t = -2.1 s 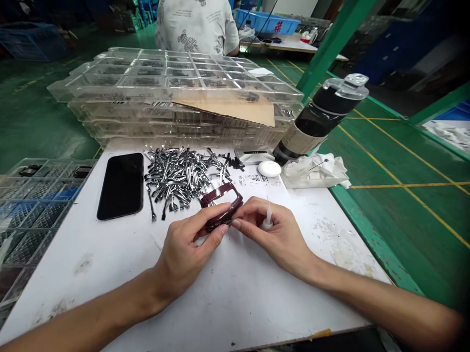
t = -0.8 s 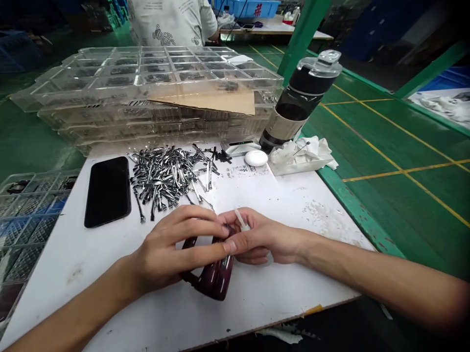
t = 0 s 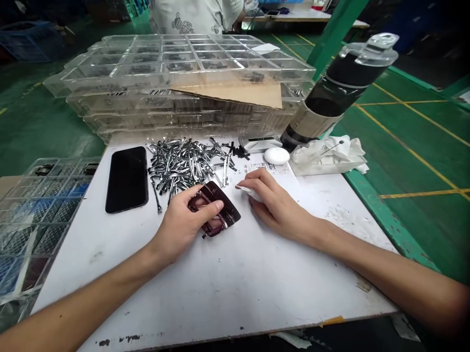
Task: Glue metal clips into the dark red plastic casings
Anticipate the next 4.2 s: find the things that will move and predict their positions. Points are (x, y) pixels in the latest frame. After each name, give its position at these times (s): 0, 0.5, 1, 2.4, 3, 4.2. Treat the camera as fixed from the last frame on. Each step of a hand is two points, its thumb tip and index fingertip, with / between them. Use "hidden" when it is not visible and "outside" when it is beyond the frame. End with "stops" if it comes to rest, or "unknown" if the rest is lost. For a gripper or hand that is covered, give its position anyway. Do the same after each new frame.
dark red plastic casing: (216, 208) (218, 222) (219, 223) (219, 223) (219, 222) (219, 227)
small white glue bottle: (255, 194) (269, 172) (267, 177) (264, 183) (262, 185) (418, 133)
left hand: (227, 200)/(218, 205) (231, 216)/(226, 219) (229, 218)/(223, 222) (230, 217)/(222, 218) (234, 217)/(220, 220) (231, 221)/(222, 223)
right hand: (256, 200)/(238, 184) (265, 177)/(263, 168) (270, 174)/(264, 178) (267, 181)/(261, 183) (268, 181)/(261, 185) (356, 141)/(367, 131)

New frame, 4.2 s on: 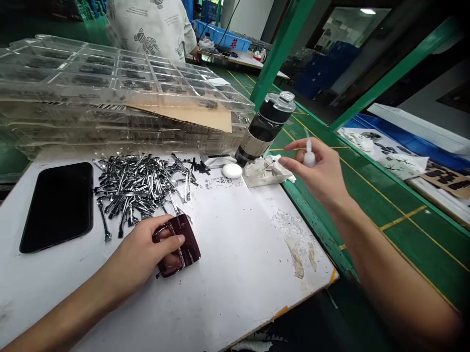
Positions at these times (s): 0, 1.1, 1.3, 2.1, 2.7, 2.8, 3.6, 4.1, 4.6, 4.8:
small white glue bottle: (309, 156) (240, 213) (238, 214) (243, 215) (241, 216) (243, 217) (240, 218) (246, 209) (310, 157) (308, 150)
thin metal needle tool: (272, 164) (210, 218) (208, 219) (212, 221) (210, 222) (213, 221) (211, 228) (217, 217) (288, 154) (284, 160)
right hand: (279, 161)/(285, 153) (223, 211)/(224, 212) (221, 214)/(221, 216) (226, 216)/(225, 216) (223, 217)/(224, 217) (225, 216)/(226, 217) (221, 220)/(225, 223) (234, 205)/(235, 206) (304, 139)/(305, 147) (291, 144)/(295, 151)

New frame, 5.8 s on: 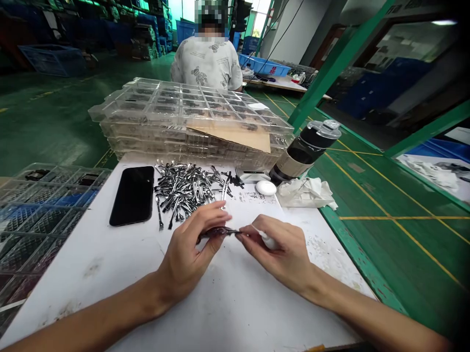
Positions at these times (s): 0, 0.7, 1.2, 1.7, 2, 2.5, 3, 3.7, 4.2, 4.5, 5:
dark red plastic casing: (218, 232) (203, 191) (212, 199) (225, 211) (221, 206) (227, 213) (231, 213) (234, 217) stops
small white glue bottle: (269, 241) (244, 186) (266, 189) (274, 213) (260, 229) (267, 223) (262, 228) (272, 212) (270, 214) stops
chrome metal clip: hidden (226, 187) (239, 199) (241, 217) (229, 222) (251, 218) (243, 221) (243, 221) (242, 224) (240, 224) (236, 224)
left hand: (221, 232)/(230, 218) (207, 199)/(201, 186) (213, 205)/(208, 192) (229, 227)/(225, 209) (225, 220)/(219, 206) (228, 234)/(232, 208) (232, 244)/(238, 215) (230, 242)/(240, 219) (230, 236)/(238, 219) (227, 233)/(235, 217) (226, 227)/(234, 217)
right hand: (243, 234)/(245, 235) (227, 190)/(227, 184) (248, 190)/(250, 190) (258, 213)/(258, 208) (238, 232)/(240, 233) (246, 227)/(248, 225) (237, 235)/(240, 233) (256, 206)/(256, 208) (255, 210)/(250, 214) (254, 212)/(250, 214) (252, 217)/(248, 214)

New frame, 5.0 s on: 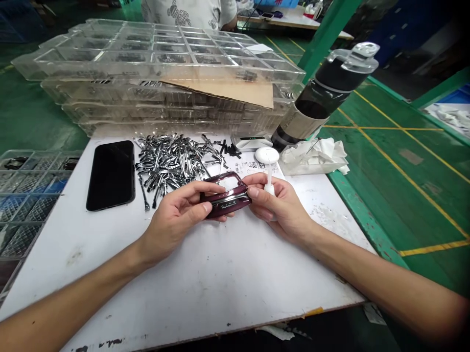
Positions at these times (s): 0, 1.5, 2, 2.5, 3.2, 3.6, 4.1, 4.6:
dark red plastic casing: (225, 195) (229, 241) (209, 209) (208, 221) (210, 228) stops
small white glue bottle: (269, 188) (256, 209) (266, 180) (282, 177) (267, 185) (275, 183) (262, 205) (260, 212)
chrome metal clip: (229, 198) (234, 235) hidden hidden hidden hidden hidden hidden
left hand: (215, 203)/(225, 191) (218, 230)/(233, 211) (217, 210)/(216, 206) (214, 221)/(213, 217) (219, 226)/(217, 223) (216, 225)/(216, 221) stops
right hand: (248, 189)/(244, 187) (246, 218)/(237, 216) (252, 189)/(247, 160) (270, 187)/(274, 169) (261, 192)/(263, 181) (271, 188)/(270, 179) (262, 213)/(256, 199) (257, 221)/(251, 208)

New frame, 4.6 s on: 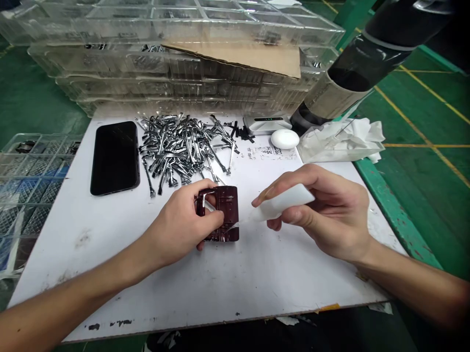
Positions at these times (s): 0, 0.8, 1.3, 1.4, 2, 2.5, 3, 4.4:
small white glue bottle: (284, 202) outside (405, 111) (441, 94) (336, 183) (332, 182) (310, 209) outside
thin metal needle tool: (342, 131) (342, 131) (345, 129) (364, 117) (271, 184) (269, 183) (261, 219) (435, 77)
right hand: (280, 214)/(274, 197) (380, 113)/(383, 104) (347, 123)/(352, 130) (371, 106)/(377, 115) (280, 179)/(279, 183) (283, 174)/(281, 180) (268, 214)/(268, 217) outside

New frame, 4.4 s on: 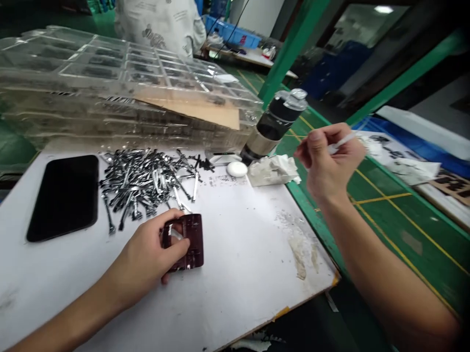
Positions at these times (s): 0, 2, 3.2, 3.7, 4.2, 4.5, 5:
dark red plastic casing: hidden hidden outside (46, 172) (126, 178) (184, 183) (188, 207)
left hand: (195, 240)/(191, 228) (202, 251)/(206, 236) outside unknown

